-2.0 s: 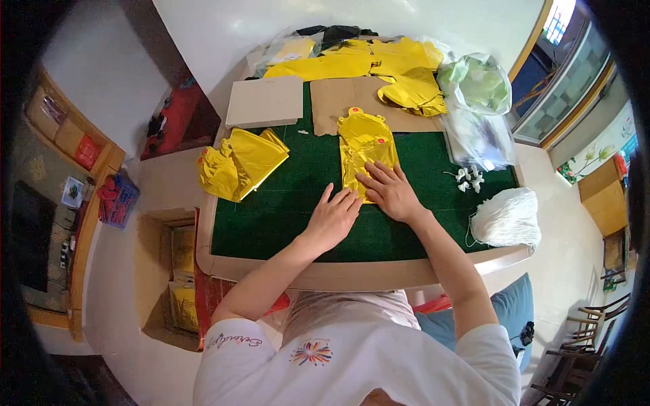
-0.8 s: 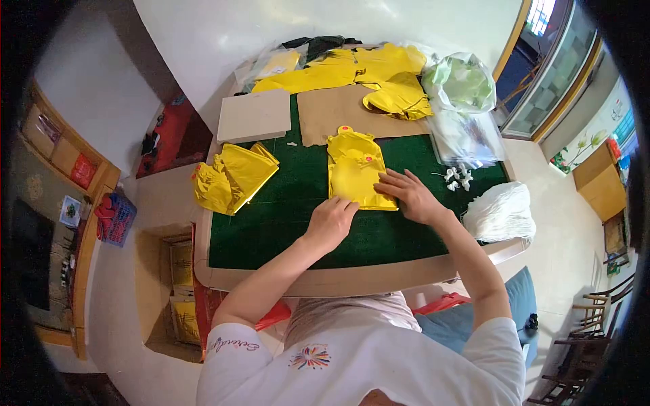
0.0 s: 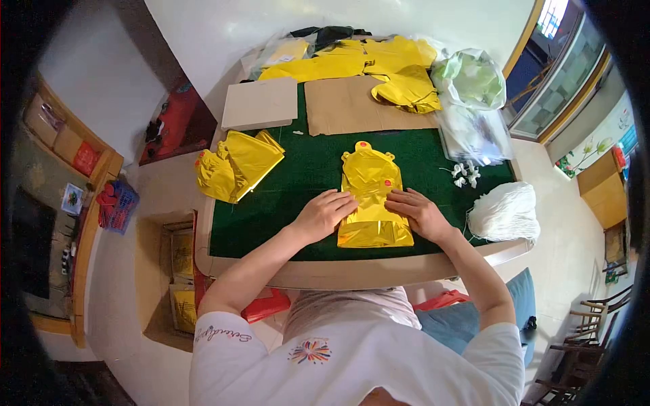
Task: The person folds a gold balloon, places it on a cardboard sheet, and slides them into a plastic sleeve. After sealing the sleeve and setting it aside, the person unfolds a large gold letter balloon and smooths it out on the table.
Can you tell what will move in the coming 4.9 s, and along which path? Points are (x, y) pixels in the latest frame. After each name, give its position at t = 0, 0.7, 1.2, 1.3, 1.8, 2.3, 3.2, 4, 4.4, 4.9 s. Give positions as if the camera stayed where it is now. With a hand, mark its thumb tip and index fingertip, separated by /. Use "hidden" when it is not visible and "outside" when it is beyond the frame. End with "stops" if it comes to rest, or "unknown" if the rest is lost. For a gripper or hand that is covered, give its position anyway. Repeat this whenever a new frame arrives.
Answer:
gold foil balloon with red spots: (373, 197) (371, 163) (370, 165) (369, 165) stops
left hand: (343, 215)/(354, 205) (348, 175)/(343, 170) (347, 178)/(338, 161) (348, 179)/(337, 161) (345, 179)/(334, 161) (345, 178)/(332, 158) (376, 174)/(370, 153) unknown
right hand: (403, 214)/(390, 202) (399, 181)/(404, 157) (398, 174)/(403, 154) (398, 173)/(402, 153) (394, 170)/(395, 166) (394, 169)/(394, 165) (392, 169)/(394, 165) (377, 161)/(378, 145) stops

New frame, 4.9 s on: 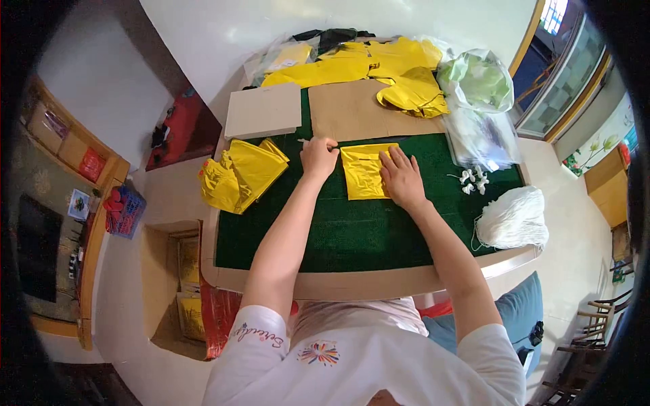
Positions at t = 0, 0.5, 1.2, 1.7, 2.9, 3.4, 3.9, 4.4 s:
gold foil balloon with red spots: (371, 172) (372, 171) (372, 171) (371, 172) (368, 192) (362, 193) stops
right hand: (384, 170)/(384, 152) (384, 169)/(384, 153) (375, 163)/(378, 145) (385, 160)/(391, 142) (344, 254)/(341, 234) (369, 184)/(369, 163) (355, 183)/(353, 161) unknown

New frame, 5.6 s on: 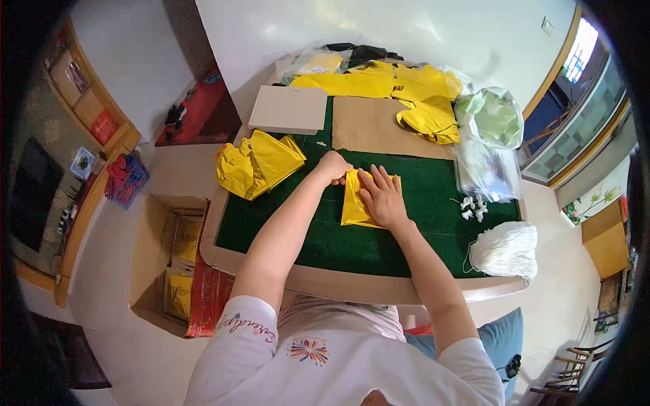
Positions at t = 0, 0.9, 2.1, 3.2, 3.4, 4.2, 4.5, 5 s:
left hand: (355, 167)/(347, 174) (355, 192)/(353, 173) unknown

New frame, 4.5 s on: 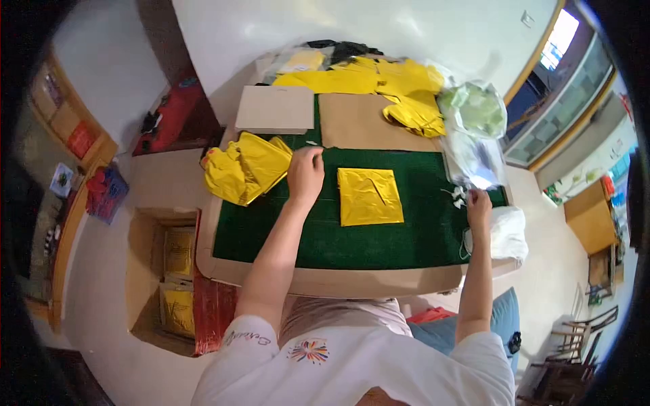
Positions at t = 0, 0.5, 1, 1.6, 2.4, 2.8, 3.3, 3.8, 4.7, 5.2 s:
cardboard sheet with hang slot: hidden hidden (333, 115) (362, 139) (385, 134) (382, 141) (411, 234) (400, 258) (373, 233) (375, 233)
plain cardboard sheet: (276, 108) (277, 107) (333, 114) (361, 138) (302, 97) (293, 105) stops
small white ribbon bundle: (470, 193) (471, 190) (469, 194) (405, 142) (413, 150) (416, 156) (460, 223) (443, 251) (387, 220) (387, 220)
left hand: (319, 155)/(320, 149) (302, 128)/(300, 129) (364, 129)/(367, 124) (322, 138)/(317, 138) (282, 110)/(275, 110) (286, 123)/(278, 109) (328, 161)/(329, 153) (345, 166)/(348, 160) (347, 163)/(347, 164) (362, 174)/(352, 169)
right hand: (471, 194)/(472, 191) (466, 195)/(467, 187) (462, 195)/(461, 191) (396, 145)/(396, 139) (407, 150)/(412, 152) (408, 158)/(415, 159) (456, 229)/(455, 225) (439, 254)/(440, 254) (389, 255)/(384, 232) (392, 250)/(388, 236)

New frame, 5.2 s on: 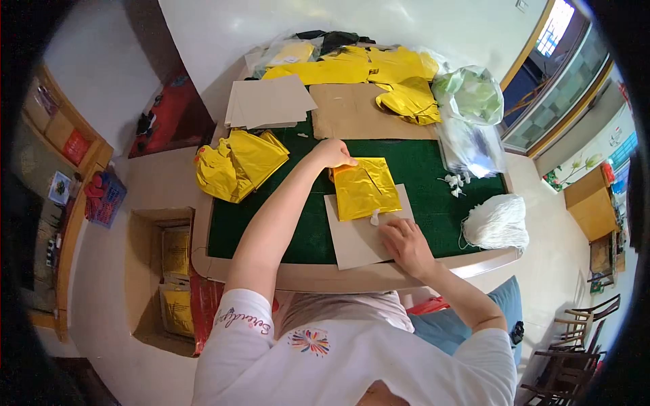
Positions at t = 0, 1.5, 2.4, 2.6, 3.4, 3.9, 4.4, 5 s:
gold foil balloon with red spots: (366, 188) (354, 161) (371, 208) (372, 211) stops
cardboard sheet with hang slot: (371, 225) hidden (370, 212) stops
left hand: (355, 165)/(345, 160) (332, 140)/(334, 140) (352, 184)/(350, 179) (356, 187)/(354, 183) (336, 188)/(337, 186) (340, 187)/(339, 186) (333, 190)/(329, 188) (341, 186)/(334, 185)

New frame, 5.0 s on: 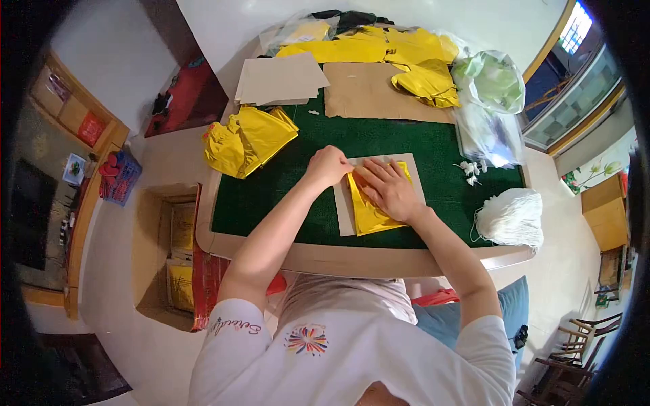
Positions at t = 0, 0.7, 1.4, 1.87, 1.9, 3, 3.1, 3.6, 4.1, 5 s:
left hand: (350, 165)/(343, 164) (354, 166)/(350, 165) (351, 179)/(341, 169) (350, 180)/(351, 169) (348, 178)/(351, 169) (347, 170)/(349, 166) (347, 170)/(348, 170) (350, 172)/(353, 178) (353, 183)/(354, 187) (353, 186)/(345, 174)

